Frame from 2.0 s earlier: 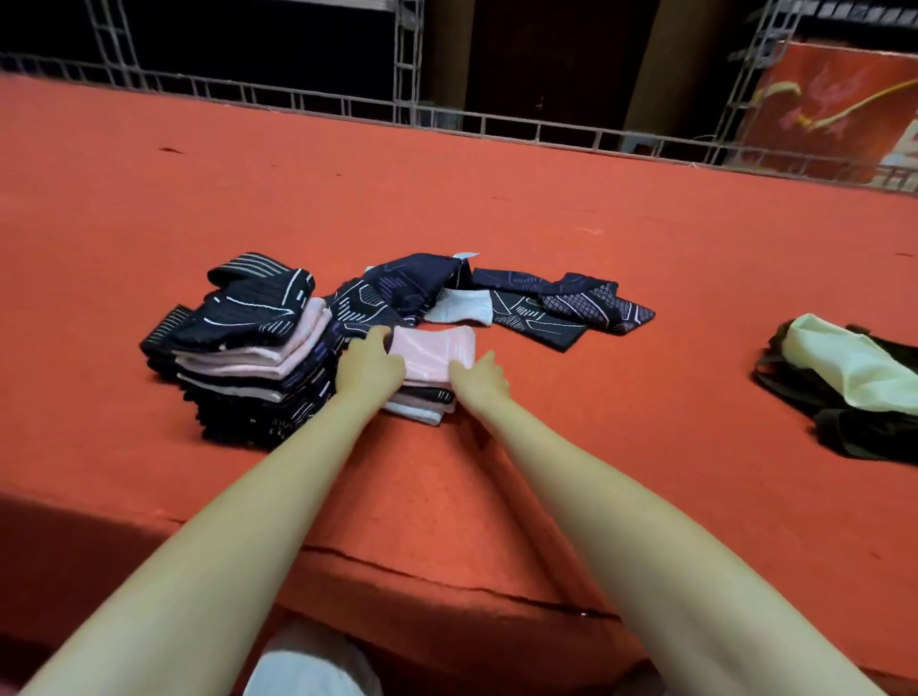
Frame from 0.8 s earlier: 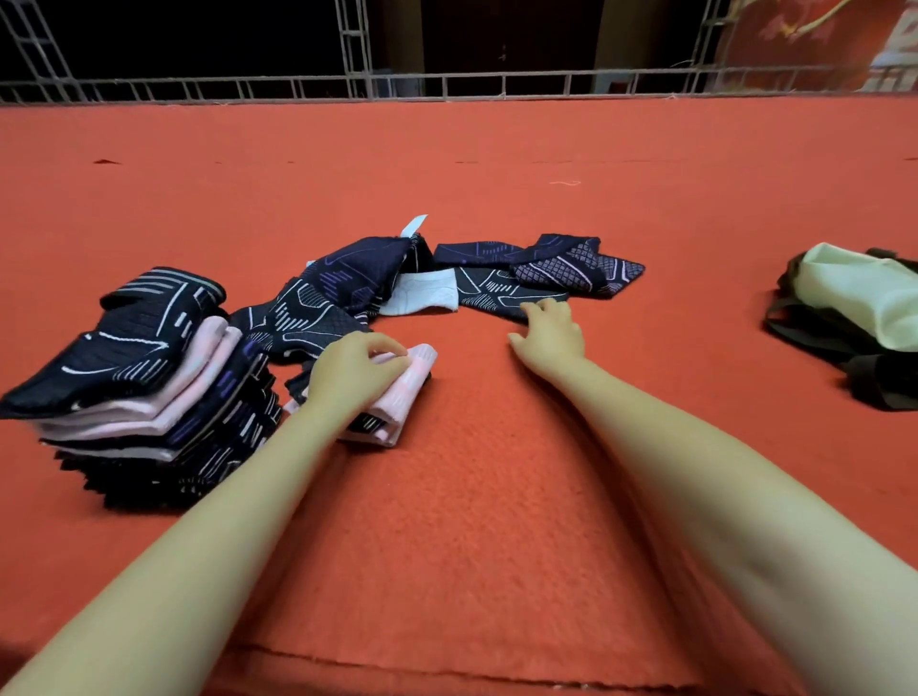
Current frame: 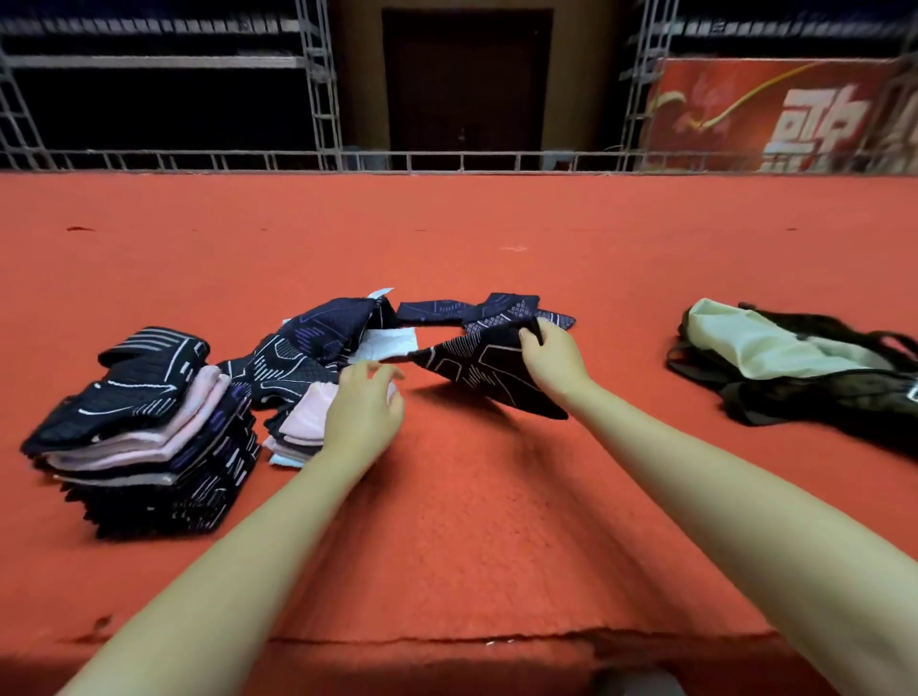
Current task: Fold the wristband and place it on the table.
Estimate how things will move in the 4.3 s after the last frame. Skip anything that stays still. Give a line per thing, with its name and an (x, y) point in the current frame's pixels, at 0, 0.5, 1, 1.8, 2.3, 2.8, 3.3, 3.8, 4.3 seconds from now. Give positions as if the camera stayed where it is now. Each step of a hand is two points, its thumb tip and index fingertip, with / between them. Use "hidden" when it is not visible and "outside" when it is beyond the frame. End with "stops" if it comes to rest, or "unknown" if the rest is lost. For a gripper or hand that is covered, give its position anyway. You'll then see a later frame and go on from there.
black wristband with white lines: (491, 367) (542, 401) (531, 423) (503, 460) (491, 460) (492, 458) (464, 462) stops
left hand: (394, 395)/(397, 379) (501, 412)/(494, 365) (448, 419)/(454, 408) (428, 437)/(419, 411) (451, 451)/(465, 432) (492, 449)/(479, 426) (433, 452)/(438, 424) (444, 460)/(421, 425) (435, 463)/(410, 407)
right hand: (526, 330)/(519, 336) (547, 336)/(525, 327) (606, 363)/(591, 369) (565, 426)/(557, 411) (511, 460)/(487, 464) (526, 469)/(507, 455) (498, 482)/(488, 464) (494, 465)/(500, 445) (482, 488)/(476, 451)

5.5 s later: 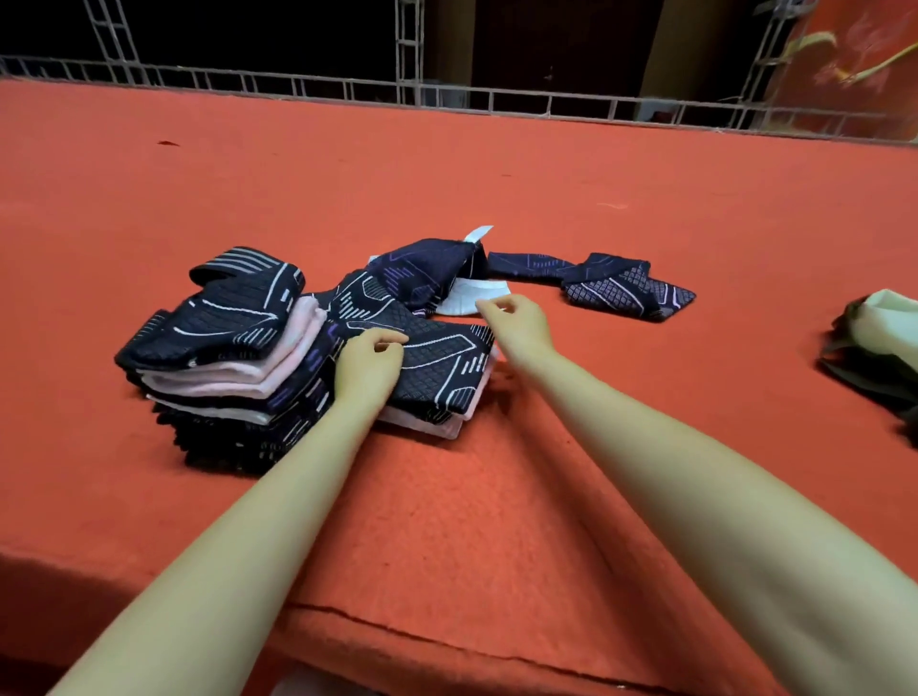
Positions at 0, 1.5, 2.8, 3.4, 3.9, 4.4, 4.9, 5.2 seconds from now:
navy wristband with white tag: (423, 271) (702, 323) (649, 481) (628, 481) (609, 484) (609, 480) (593, 470) (581, 473)
left hand: (395, 349)/(410, 339) (561, 252)/(548, 218) (546, 446)/(532, 403) (534, 451)/(537, 424) (555, 453)/(572, 437) (609, 472)/(604, 431) (544, 443)/(558, 422) (524, 456)/(538, 433)
right hand: (481, 301)/(482, 312) (710, 203)/(684, 180) (748, 435)/(754, 413) (719, 455)/(751, 420) (649, 490)/(619, 472) (655, 484)/(641, 462) (624, 493)/(617, 458) (613, 499)/(604, 466)

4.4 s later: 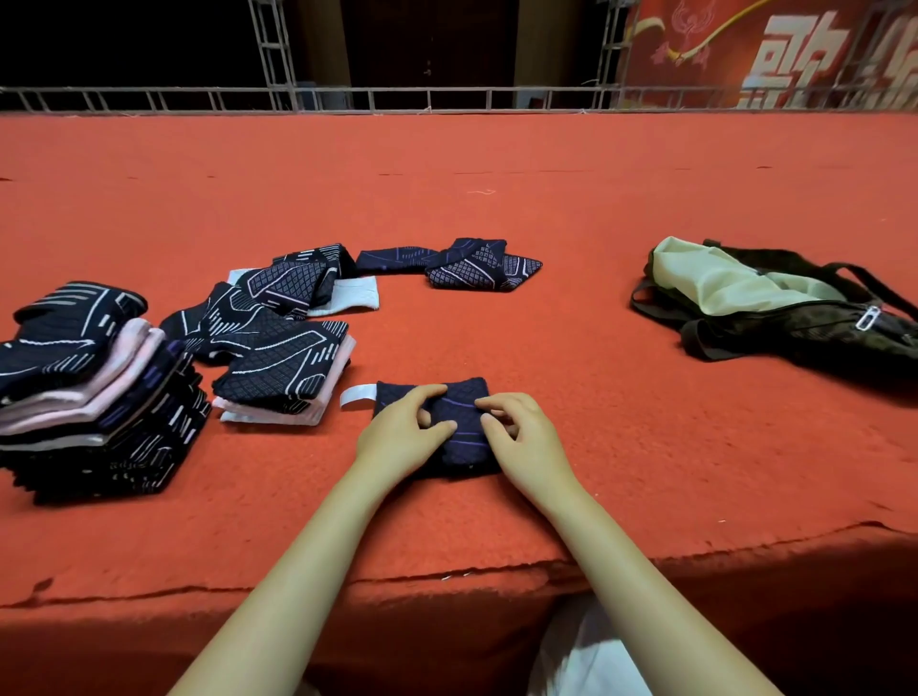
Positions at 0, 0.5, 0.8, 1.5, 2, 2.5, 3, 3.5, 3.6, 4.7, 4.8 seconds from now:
navy wristband with white tag: (445, 425) (425, 419) (419, 424) (418, 424) (378, 342) (282, 351) (274, 355) stops
dark wristband with lilac lattice pattern: (479, 271) (479, 271) (479, 271) (479, 271) (479, 271) (479, 271) (479, 271) (480, 275) (475, 277) (436, 430) (444, 423)
left hand: (452, 420)/(448, 388) (393, 408)/(400, 387) (381, 422)/(392, 401) (403, 427)/(375, 384) (341, 342)/(343, 283) (272, 372)/(263, 360) (333, 309)/(339, 299) (335, 314)/(332, 317) (332, 307)/(332, 303) (362, 412)/(353, 360) (370, 417)/(364, 370)
right hand: (486, 421)/(475, 406) (458, 433)/(456, 407) (452, 440)/(447, 416) (435, 421)/(444, 421) (409, 342)/(405, 352) (303, 348)/(316, 337) (491, 296)/(501, 289) (495, 292)/(500, 289) (494, 288)/(495, 284) (501, 411)/(511, 411) (498, 380)/(510, 384)

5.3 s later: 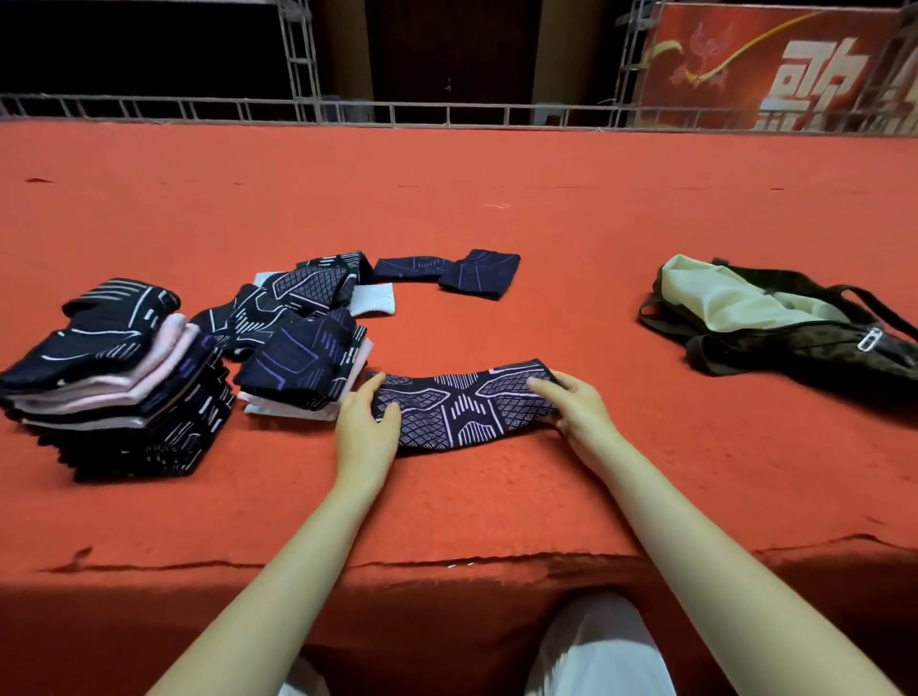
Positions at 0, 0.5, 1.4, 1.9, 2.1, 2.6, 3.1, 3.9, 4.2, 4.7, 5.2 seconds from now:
dark wristband with lilac lattice pattern: (463, 409) (434, 409) (437, 407) (429, 400) (422, 406) (417, 413) (425, 411) (403, 374) (347, 335) (300, 338) (306, 339)
left hand: (391, 404)/(381, 375) (391, 406)/(403, 391) (442, 400)/(417, 396) (417, 402)/(403, 357) (393, 404)/(390, 377) (381, 414)/(369, 385) (404, 412)/(388, 375) (371, 349)/(364, 309) (307, 312)/(306, 278) (276, 335)/(285, 318) (279, 341)/(298, 327)
right hand: (527, 380)/(520, 377) (456, 395)/(448, 397) (466, 417)/(444, 378) (456, 415)/(444, 380) (447, 420)/(440, 387) (456, 395)/(470, 383) (449, 404)/(461, 409) (412, 354)/(391, 356) (378, 313)/(375, 322) (324, 330)/(328, 326) (336, 324)/(358, 325)

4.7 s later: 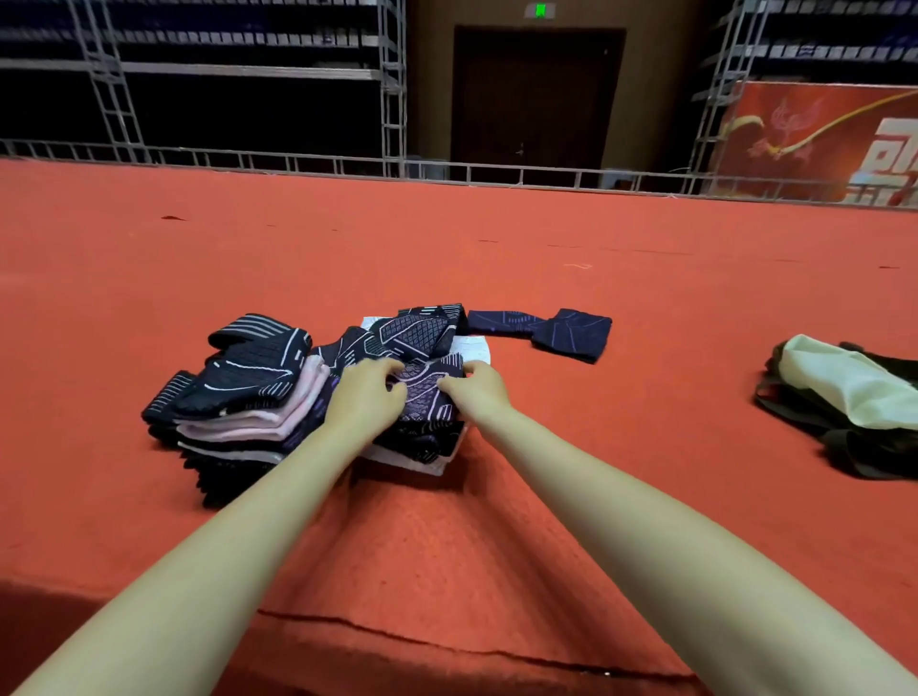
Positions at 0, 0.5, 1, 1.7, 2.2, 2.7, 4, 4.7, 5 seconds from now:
navy wristband with purple lines: (572, 334) (572, 334) (572, 334) (572, 331) (590, 340) (634, 439) (597, 501) (561, 499) (574, 499)
left hand: (396, 384)/(403, 368) (394, 389)/(410, 377) (461, 347)/(471, 332) (473, 354)/(473, 361) (535, 327)/(531, 306) (599, 377)/(598, 371) (533, 475)/(527, 463) (520, 470)/(522, 473) (570, 481)/(550, 451)
right hand: (440, 383)/(442, 379) (451, 378)/(466, 380) (537, 370)/(528, 378) (583, 354)/(584, 354) (610, 313)/(605, 311) (640, 358)/(626, 346) (661, 507)/(683, 464) (595, 496)/(583, 461) (605, 491)/(596, 456)

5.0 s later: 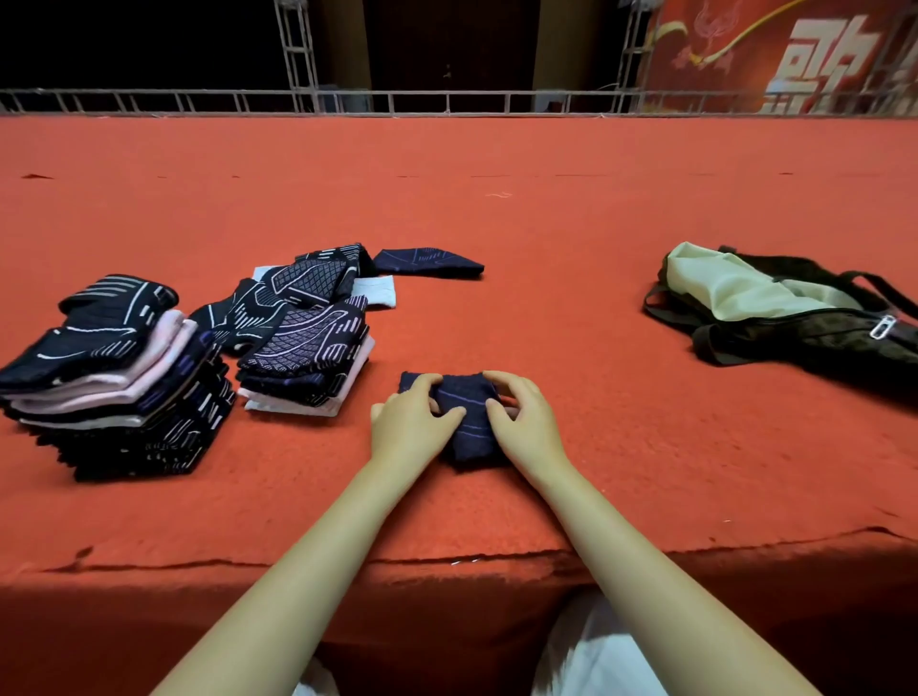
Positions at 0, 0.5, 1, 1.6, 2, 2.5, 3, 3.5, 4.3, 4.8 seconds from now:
navy wristband with purple lines: (465, 418) (438, 408) (432, 409) (439, 408) (433, 402) (403, 377) (289, 292) (293, 337) stops
navy wristband with purple lines: (426, 263) (426, 263) (426, 263) (426, 263) (426, 263) (426, 263) (426, 263) (426, 263) (423, 262) (454, 287)
left hand: (459, 402)/(443, 377) (406, 386)/(414, 356) (393, 387)/(398, 361) (425, 396)/(406, 360) (418, 392)/(397, 335) (371, 350)/(352, 292) (254, 264)/(246, 230) (316, 285)/(322, 290) (348, 294)/(346, 309) (348, 319)/(349, 302)
right hand: (492, 406)/(483, 375) (462, 412)/(467, 382) (449, 416)/(461, 381) (447, 394)/(475, 346) (451, 383)/(462, 354) (411, 353)/(405, 362) (319, 289)/(315, 293) (414, 306)/(409, 305) (469, 270)/(469, 265) (483, 259)/(476, 268)

